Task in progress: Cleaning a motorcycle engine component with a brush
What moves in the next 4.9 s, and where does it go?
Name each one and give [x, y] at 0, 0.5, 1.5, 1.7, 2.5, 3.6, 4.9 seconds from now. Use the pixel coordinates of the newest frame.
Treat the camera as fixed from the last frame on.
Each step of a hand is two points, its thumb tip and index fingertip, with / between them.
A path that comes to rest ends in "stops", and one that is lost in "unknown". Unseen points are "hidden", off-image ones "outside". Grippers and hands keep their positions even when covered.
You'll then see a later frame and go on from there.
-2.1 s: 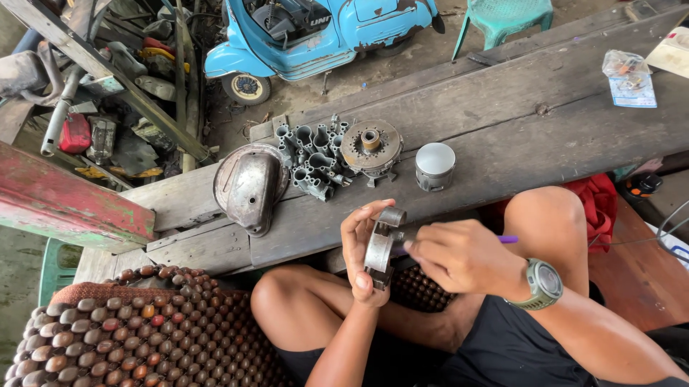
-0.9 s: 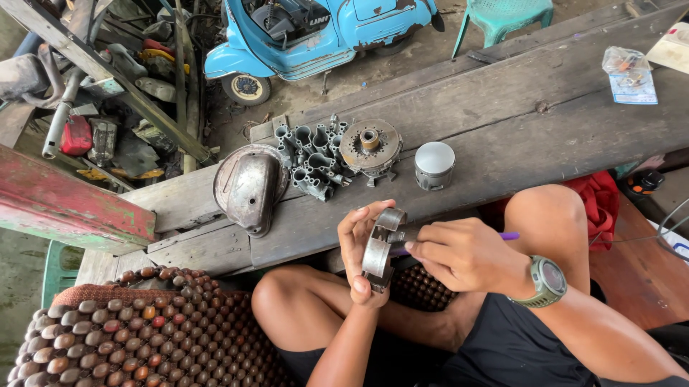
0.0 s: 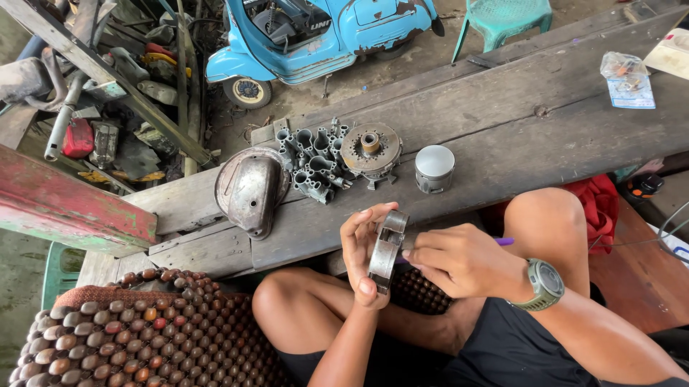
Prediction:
purple toothbrush: [454, 248] [458, 243] [451, 250] [455, 241] [450, 238] [451, 241] [456, 234]
right hand: [415, 260]/[419, 265] [422, 247]/[425, 252] [416, 260]/[412, 255] [420, 246]/[416, 242] [417, 247]/[411, 245] [412, 257]/[409, 253] [418, 247]/[415, 243]

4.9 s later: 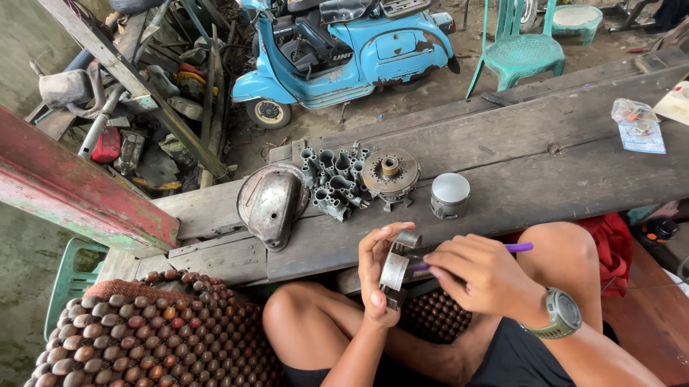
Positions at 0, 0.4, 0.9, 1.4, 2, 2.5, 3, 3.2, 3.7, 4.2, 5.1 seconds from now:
round metal clutch basket with holes: [397, 268] [397, 269] [398, 269] [398, 271] [395, 269] [396, 269] [396, 267] [397, 266] [396, 265] [398, 266] [388, 252]
purple toothbrush: [469, 257] [472, 256] [465, 265] [471, 257] [471, 257] [462, 267] [468, 258] [463, 264] [464, 261] [463, 265] [479, 243]
left hand: [379, 296]/[391, 232] [379, 295]/[392, 233] [380, 298]/[392, 233] [380, 299]/[391, 235] [377, 300]/[389, 235] [378, 298]/[388, 235] [380, 296]/[388, 235] [378, 295]/[389, 234] [378, 293]/[388, 233] [380, 292]/[391, 233] [351, 262]/[379, 208]
right hand: [432, 268]/[428, 263] [436, 264]/[431, 259] [427, 277]/[423, 272] [433, 266]/[428, 261] [434, 265]/[430, 260] [426, 280]/[422, 276] [433, 268]/[428, 262] [428, 277]/[423, 271] [431, 270]/[426, 262] [428, 279]/[422, 272] [451, 245]/[444, 240]

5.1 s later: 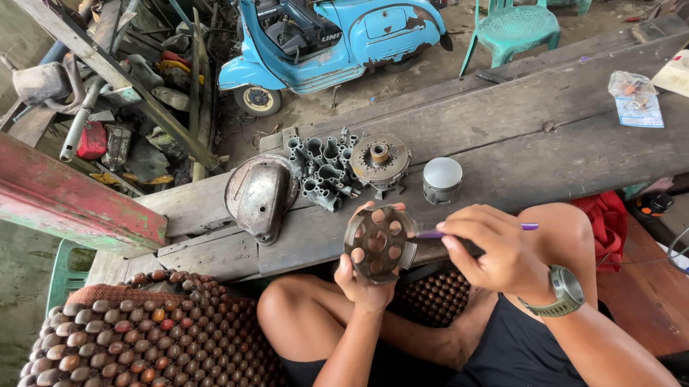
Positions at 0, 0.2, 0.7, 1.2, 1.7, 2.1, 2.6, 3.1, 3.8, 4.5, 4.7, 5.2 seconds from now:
round metal clutch basket with holes: [379, 244] [394, 245] [408, 249] [412, 254] [370, 235] [359, 234] [368, 235] stops
purple toothbrush: [472, 231] [476, 229] [482, 230] [486, 228] [489, 202] [487, 172] [518, 128] [530, 108] [419, 137] [412, 144] stops
silver piston: [441, 180] [441, 180] [441, 180] [441, 180] [441, 180] [436, 183] [470, 139] [486, 123] stops
left hand: [340, 256]/[368, 199] [375, 271]/[376, 201] [398, 288]/[393, 207] [412, 294]/[397, 207] [317, 243]/[367, 192] [309, 247]/[352, 198] [319, 239]/[357, 211] [323, 235]/[377, 207] [324, 237]/[358, 218] stops
right hand: [443, 235]/[435, 230] [441, 230]/[435, 232] [443, 235]/[448, 240] [446, 232]/[445, 233] [469, 200]/[470, 200] [437, 198]/[458, 182] [464, 150]/[493, 129] [485, 131]/[509, 108] [381, 186]/[385, 132] [380, 193]/[391, 152] stops

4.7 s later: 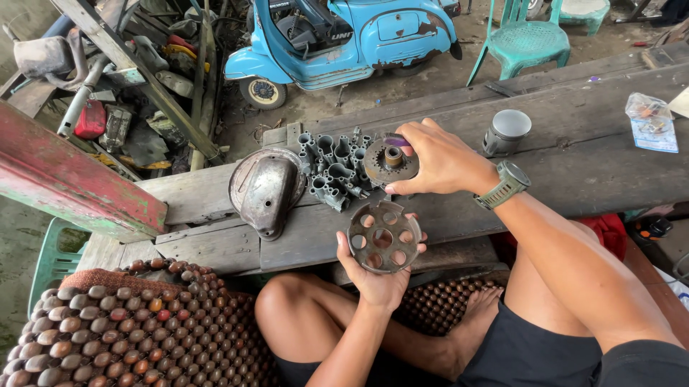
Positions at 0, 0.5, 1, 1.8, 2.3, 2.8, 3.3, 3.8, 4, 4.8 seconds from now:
round metal clutch basket with holes: [383, 238] [381, 238] [382, 238] [378, 238] [374, 236] stops
purple toothbrush: [431, 147] [432, 146] [435, 144] [436, 146] [436, 143] [439, 143] [436, 144] [468, 125] [493, 129] [477, 155]
brown toothed clutch friction plate: [391, 162] [392, 163] [392, 160] [393, 161] [394, 155] [393, 161] [392, 157] [422, 132] [447, 135] [451, 159]
left hand: [338, 234]/[373, 219] [336, 235]/[372, 218] [338, 234]/[373, 217] [326, 234]/[375, 202] [325, 233]/[377, 199] [323, 232]/[366, 208] [320, 232]/[361, 207] [322, 233]/[374, 198] [323, 232]/[375, 196] [322, 232]/[366, 205]
right hand: [393, 194]/[408, 154] [392, 194]/[408, 155] [392, 191]/[409, 153] [396, 192]/[412, 153] [396, 185]/[416, 149] [397, 191]/[412, 155] [393, 188]/[411, 150] [411, 160]/[441, 127] [431, 158]/[467, 132] [437, 178]/[464, 158]

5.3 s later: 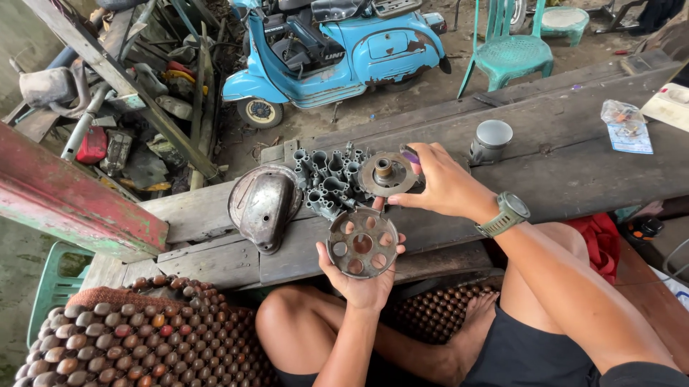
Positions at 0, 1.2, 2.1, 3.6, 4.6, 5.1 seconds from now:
round metal clutch basket with holes: [362, 243] [324, 242] [325, 237] [404, 228] [420, 234] [420, 234]
purple toothbrush: [439, 172] [475, 162] [424, 166] [472, 141] [435, 195] [443, 191]
flat steel clutch ring plate: [386, 175] [440, 170] hidden [448, 161] stops
perforated clutch hub with brass shaft: [383, 169] [383, 169] [383, 174] [445, 146] [400, 209] [390, 224]
left hand: [315, 245]/[353, 216] [282, 260]/[313, 223] [285, 251]/[324, 210] [416, 265]/[368, 212] [341, 202]/[378, 170] [331, 209]/[385, 179]
right hand: [392, 203]/[410, 166] [428, 176]/[456, 161] [384, 176]/[387, 163] [440, 148]/[447, 140] [398, 216]/[397, 199] [436, 211]/[410, 178]

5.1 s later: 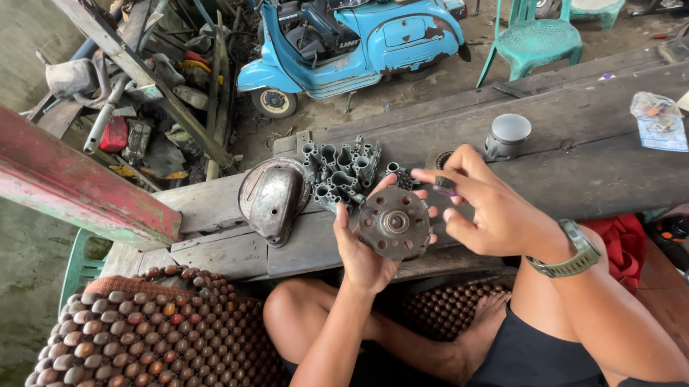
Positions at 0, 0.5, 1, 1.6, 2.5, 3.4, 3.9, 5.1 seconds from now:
purple toothbrush: [452, 190] [443, 189] [435, 183] [437, 195] [432, 195] [437, 188] [439, 191] [431, 198]
perforated clutch hub with brass shaft: [395, 224] [381, 226] [384, 231] [390, 235] [390, 234] [393, 235] [397, 234] [401, 237]
left hand: [336, 206]/[393, 176] [340, 218]/[380, 177] [340, 214]/[392, 183] [352, 221]/[399, 189] [346, 223]/[401, 189] [366, 238]/[391, 188] [382, 249]/[408, 203] [392, 261]/[406, 195]
right hand: [444, 211]/[417, 177] [444, 187]/[408, 160] [438, 191]/[409, 167] [432, 201]/[433, 200] [428, 199]/[426, 203] [436, 192]/[435, 189] [436, 195]/[433, 192] [435, 199]/[424, 199]

